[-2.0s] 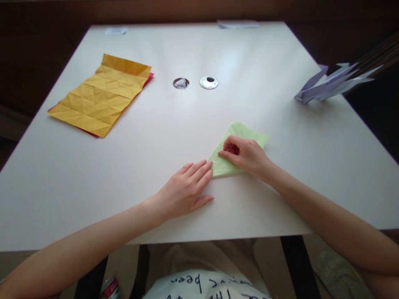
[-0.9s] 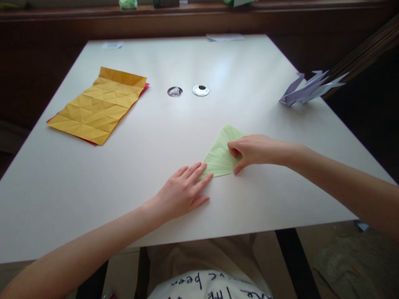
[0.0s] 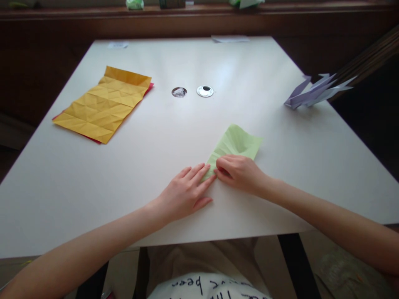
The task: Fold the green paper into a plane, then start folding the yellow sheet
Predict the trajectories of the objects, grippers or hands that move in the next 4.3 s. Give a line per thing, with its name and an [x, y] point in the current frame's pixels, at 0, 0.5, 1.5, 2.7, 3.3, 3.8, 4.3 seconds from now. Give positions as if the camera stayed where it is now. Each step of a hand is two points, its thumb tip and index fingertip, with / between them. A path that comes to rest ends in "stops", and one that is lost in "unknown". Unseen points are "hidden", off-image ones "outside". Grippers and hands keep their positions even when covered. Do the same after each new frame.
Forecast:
light green paper: [233, 151] [232, 152] [221, 154] [224, 151] [223, 150] [229, 153] [231, 157]
left hand: [211, 198]/[215, 176] [195, 201]/[194, 185] [188, 169]/[193, 168] [191, 167]/[192, 169] [191, 167]/[191, 170] [199, 181]/[203, 180] [200, 184]/[213, 177]
right hand: [217, 169]/[224, 174] [220, 168]/[223, 175] [232, 171]/[226, 174] [226, 174]/[217, 171] [230, 167]/[228, 169] [237, 158]/[238, 163] [238, 171]/[233, 168]

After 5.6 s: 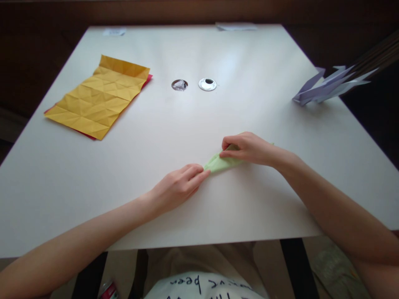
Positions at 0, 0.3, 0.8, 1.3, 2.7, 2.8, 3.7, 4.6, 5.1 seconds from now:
light green paper: [228, 161] [231, 165] [233, 171] [234, 174] [238, 176] [238, 176] [239, 184] [238, 181] [239, 179]
left hand: [199, 182]/[211, 174] [195, 178]/[206, 169] [199, 176]/[205, 173] [200, 179]/[206, 178] [199, 180]/[212, 174] [199, 181]/[210, 176] [204, 178]/[209, 166] [197, 166]/[196, 164] [196, 165]/[194, 163]
right hand: [222, 154]/[228, 154] [225, 159]/[233, 159] [227, 164]/[233, 164] [228, 168]/[233, 170] [227, 166]/[228, 169] [226, 164]/[226, 168] [223, 173]/[226, 174] [224, 171]/[223, 168] [226, 169]/[224, 168]

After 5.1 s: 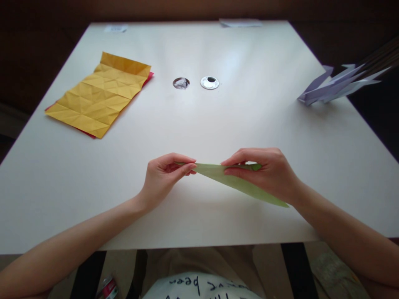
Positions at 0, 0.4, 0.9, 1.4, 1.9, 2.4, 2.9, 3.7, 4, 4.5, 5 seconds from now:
light green paper: [240, 182] [235, 179] [227, 174] [224, 172] [223, 175] [225, 176] [227, 179] [235, 185] [238, 185] [235, 183] [229, 173]
left hand: [196, 166]/[194, 164] [191, 162]/[193, 156] [189, 167]/[193, 163] [185, 170]/[180, 169] [180, 171]/[179, 172] [182, 170]/[180, 166] [177, 165]/[174, 170] [173, 157]/[173, 160] [188, 162]/[184, 153] [188, 165]/[183, 161] [181, 159]/[176, 155]
right hand: [227, 171]/[224, 169] [230, 169]/[228, 168] [236, 170]/[232, 176] [241, 173]/[238, 181] [240, 174]/[238, 183] [241, 174]/[240, 175] [238, 175]/[237, 177] [233, 174]/[233, 171] [231, 176]/[229, 172] [228, 173]/[228, 170] [234, 167]/[236, 161]

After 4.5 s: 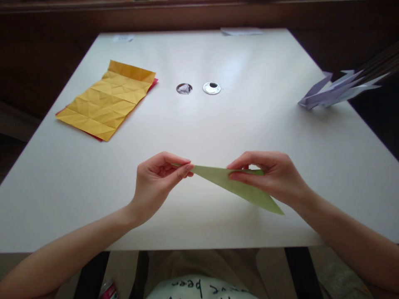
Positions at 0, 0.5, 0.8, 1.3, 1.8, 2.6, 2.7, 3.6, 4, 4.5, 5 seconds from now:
light green paper: [237, 185] [232, 175] [232, 176] [233, 176] [236, 180] [235, 185] [235, 185] [231, 183] [218, 201] [216, 195] [215, 195]
left hand: [192, 167]/[187, 164] [186, 161]/[181, 158] [186, 161]/[180, 159] [185, 161]/[180, 158] [193, 167]/[196, 163] [199, 180]/[211, 176] [198, 179]/[210, 176] [197, 172]/[197, 161] [196, 159]/[188, 140] [191, 166]/[201, 159] [193, 184]/[201, 163]
right hand: [231, 176]/[230, 172] [236, 170]/[238, 164] [237, 170]/[238, 165] [237, 170]/[238, 165] [235, 170]/[235, 171] [232, 175]/[231, 177] [232, 174]/[230, 178] [228, 170]/[228, 171] [222, 190]/[222, 188] [221, 183]/[220, 182] [219, 184]/[220, 182]

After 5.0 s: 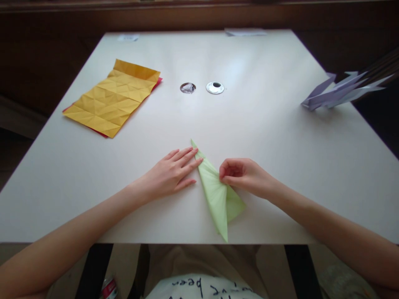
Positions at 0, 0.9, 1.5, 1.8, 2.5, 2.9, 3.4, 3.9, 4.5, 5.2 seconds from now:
light green paper: [217, 192] [217, 192] [229, 200] [229, 199] [229, 196] [227, 184] stops
left hand: [196, 181]/[203, 160] [198, 190]/[209, 170] [200, 190]/[208, 173] [199, 188]/[206, 176] [200, 186]/[207, 176] [196, 178]/[202, 172] [196, 180]/[202, 174] [195, 179]/[203, 174] [195, 180]/[204, 177] [194, 179]/[203, 180]
right hand: [222, 180]/[222, 179] [221, 182]/[221, 182] [229, 185]/[227, 186] [230, 185]/[228, 187] [227, 181]/[220, 181] [230, 173]/[221, 175] stops

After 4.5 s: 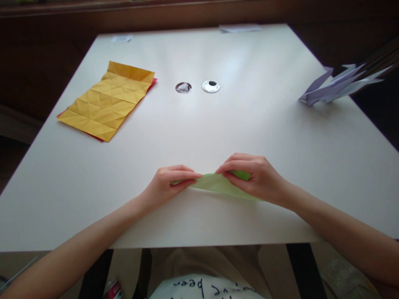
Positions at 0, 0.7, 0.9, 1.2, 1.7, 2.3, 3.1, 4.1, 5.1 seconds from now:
light green paper: [223, 185] [225, 187] [226, 186] [225, 187] [225, 186] [217, 185] [218, 185] [215, 184] [191, 184]
left hand: [193, 182]/[202, 179] [192, 181]/[201, 182] [191, 181]/[200, 181] [194, 181]/[201, 178] [196, 180]/[203, 176] [193, 180]/[206, 166] [197, 205]/[211, 190] [203, 231]/[222, 212] [207, 180]/[209, 173]
right hand: [227, 172]/[218, 177] [226, 172]/[217, 177] [228, 171]/[221, 176] [227, 172]/[219, 176] [225, 171]/[219, 174] [223, 173]/[214, 174] [224, 174]/[211, 174] [223, 173]/[212, 171] [227, 161]/[218, 160]

